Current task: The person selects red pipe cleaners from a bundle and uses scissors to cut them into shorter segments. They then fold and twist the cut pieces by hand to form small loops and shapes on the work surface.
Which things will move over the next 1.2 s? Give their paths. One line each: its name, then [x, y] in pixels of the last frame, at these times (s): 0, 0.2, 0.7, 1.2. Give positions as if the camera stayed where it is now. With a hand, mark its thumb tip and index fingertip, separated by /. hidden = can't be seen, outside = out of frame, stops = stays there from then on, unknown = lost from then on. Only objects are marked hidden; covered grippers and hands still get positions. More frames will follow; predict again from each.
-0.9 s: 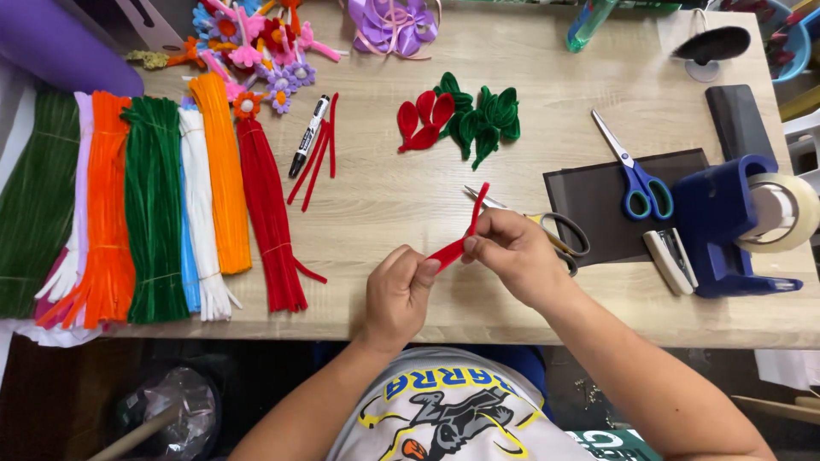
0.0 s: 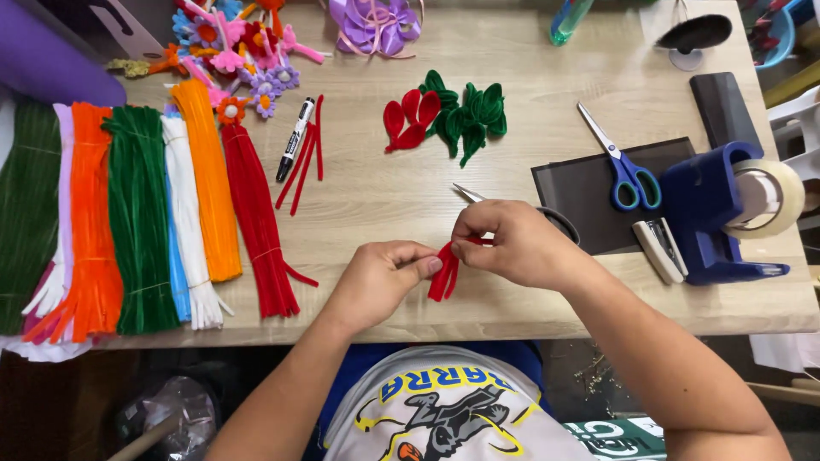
red pipe cleaner piece: [446, 266] [447, 266] [438, 246] [437, 241]
left hand: [437, 263]/[445, 258] [443, 266]/[449, 260] [434, 246]/[438, 247] [432, 241]/[437, 243]
right hand: [458, 248]/[462, 246] [458, 244]/[459, 244] [464, 229]/[461, 218] [449, 249]/[446, 236]

